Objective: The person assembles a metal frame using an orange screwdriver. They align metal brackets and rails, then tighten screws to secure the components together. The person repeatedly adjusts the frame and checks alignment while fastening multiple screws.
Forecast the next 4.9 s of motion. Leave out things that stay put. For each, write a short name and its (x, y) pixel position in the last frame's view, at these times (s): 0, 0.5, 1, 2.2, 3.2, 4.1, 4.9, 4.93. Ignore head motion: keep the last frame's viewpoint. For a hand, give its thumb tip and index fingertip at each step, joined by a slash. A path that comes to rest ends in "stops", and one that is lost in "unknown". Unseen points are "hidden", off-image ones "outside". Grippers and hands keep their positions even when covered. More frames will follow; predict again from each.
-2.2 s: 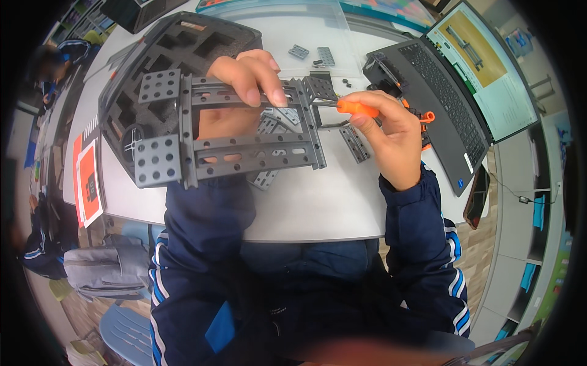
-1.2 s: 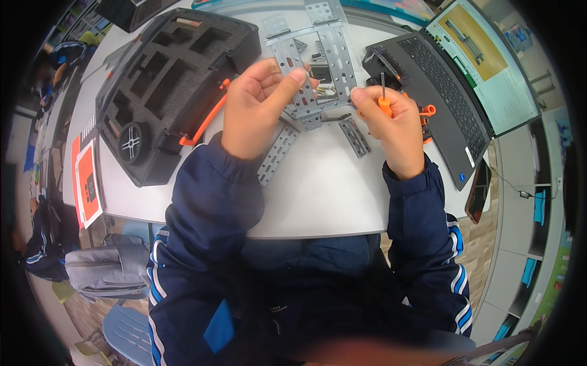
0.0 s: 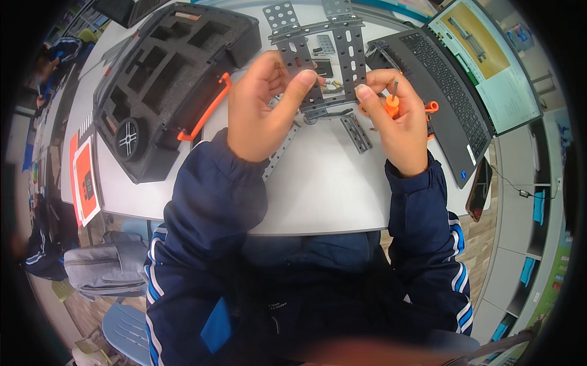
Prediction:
gray perforated metal frame assembly: (323, 62) (324, 63) (314, 65) (327, 77) (327, 80) (341, 83) (348, 91) (349, 91)
orange screwdriver: (393, 103) (392, 105) (407, 92) (354, 162) (364, 170) (386, 160) stops
left hand: (312, 75)/(298, 83) (312, 76)/(300, 85) (293, 64)/(304, 71) (298, 75)/(326, 85) (311, 83)/(340, 101) (311, 85)/(341, 100) (313, 85)/(348, 108) (313, 84)/(348, 109)
right hand: (358, 90)/(364, 88) (359, 91)/(364, 88) (384, 74)/(370, 61) (329, 127)/(343, 97) (332, 125)/(343, 88) (352, 125)/(349, 100) (354, 130)/(356, 113) (354, 130)/(357, 113)

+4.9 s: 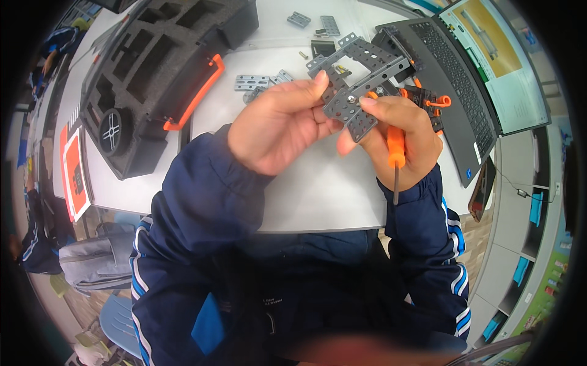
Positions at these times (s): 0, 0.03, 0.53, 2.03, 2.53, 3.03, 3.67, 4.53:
gray perforated metal frame assembly: (358, 78) (358, 78) (359, 78) (319, 41) (280, 26) (279, 10) (294, 7) (286, 8)
orange screwdriver: (396, 157) (397, 158) (392, 159) (417, 133) (427, 77) (340, 46) (350, 52) (447, 58)
left hand: (318, 69)/(357, 97) (318, 69)/(357, 98) (320, 67)/(360, 95) (271, 35)/(292, 46) (246, 32)/(265, 29) (255, 34)/(258, 41) (266, 26)/(279, 40) (256, 25)/(273, 36)
right hand: (361, 122)/(366, 104) (361, 122)/(367, 104) (360, 123)/(367, 107) (384, 87)/(387, 97) (403, 52)/(410, 50) (338, 64)/(350, 56) (351, 57)/(355, 53) (376, 17)/(381, 6)

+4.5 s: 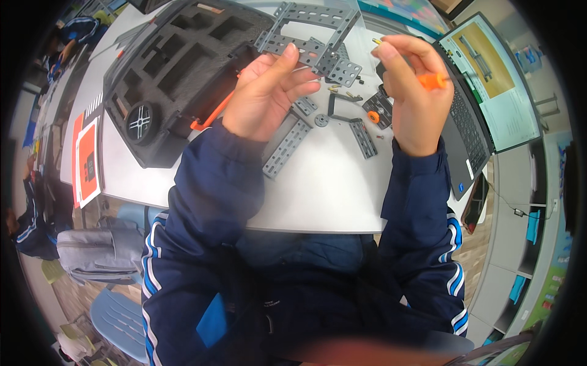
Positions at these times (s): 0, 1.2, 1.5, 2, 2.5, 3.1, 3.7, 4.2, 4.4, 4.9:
gray perforated metal frame assembly: (310, 37) (292, 31) (289, 31) (288, 30) (286, 29) (293, 35) (295, 36) (293, 39) (288, 36) (288, 33)
orange screwdriver: (435, 81) (387, 101) (383, 101) (378, 91) (384, 91) (362, 95) (364, 100) (370, 95) (371, 98) (384, 91)
small brass screw: (377, 41) (340, 65) (340, 63) (341, 64) (341, 59) (345, 67) (340, 66) (337, 67) (334, 64) (339, 63)
left hand: (284, 47)/(297, 58) (299, 46)/(304, 64) (298, 48)/(308, 62) (298, 48)/(311, 46) (295, 46)/(309, 44) (304, 53)/(315, 51) (301, 51)/(312, 54) (300, 52)/(305, 65) (295, 51)/(302, 62) (298, 52)/(308, 48)
right hand: (379, 49)/(384, 40) (346, 68)/(352, 59) (347, 67)/(351, 60) (346, 64)/(353, 55) (348, 63)/(353, 51) (351, 68)/(350, 65) (343, 67)/(350, 62) (337, 70)/(347, 61) (338, 71)/(347, 58) (345, 70)/(349, 59)

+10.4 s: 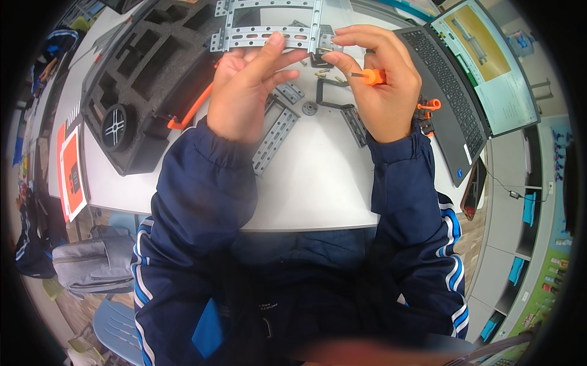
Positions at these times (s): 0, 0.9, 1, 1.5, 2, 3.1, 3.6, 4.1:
gray perforated metal frame assembly: (272, 18) (272, 18) (272, 19) (272, 19) (274, 20) (272, 21) (255, 11) (245, 11)
orange screwdriver: (371, 76) (370, 78) (369, 78) (369, 79) (370, 76) (358, 89) (386, 59) (356, 53)
small brass screw: (326, 50) (326, 51) (325, 51) (325, 49) (325, 52) (327, 51) (311, 39) (301, 36)
left hand: (280, 34)/(293, 41) (280, 36)/(292, 41) (280, 36)/(291, 41) (279, 36)/(291, 42) (281, 36)/(293, 43) (281, 38)/(293, 42) (265, 26)/(273, 24) (255, 26)/(264, 23)
right hand: (331, 55)/(341, 37) (332, 56)/(339, 45) (331, 56)/(341, 47) (328, 61)/(342, 45) (330, 58)/(340, 48) (335, 56)/(340, 48) (347, 45)/(356, 48) (346, 56)/(347, 49)

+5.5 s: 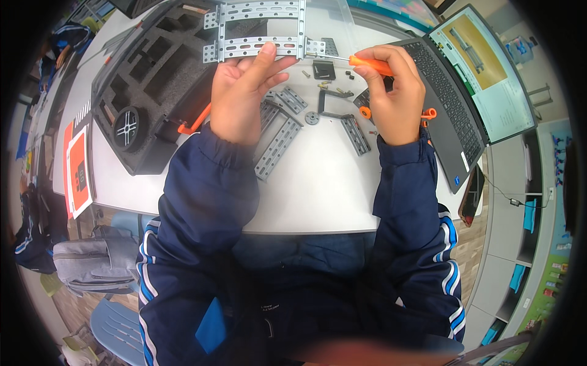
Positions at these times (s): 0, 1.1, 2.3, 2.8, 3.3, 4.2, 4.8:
orange screwdriver: (360, 62) (362, 66) (356, 68) (350, 67) (354, 71) (347, 83) (346, 97)
small brass screw: (311, 55) (309, 54) (309, 57) (305, 57) (306, 61) (301, 65) (300, 71)
right hand: (361, 67)/(364, 57) (361, 64)/(367, 53) (356, 68)/(359, 61) (354, 71)/(355, 69) (353, 73)/(364, 73) (338, 86)/(350, 80) (331, 91)/(349, 90)

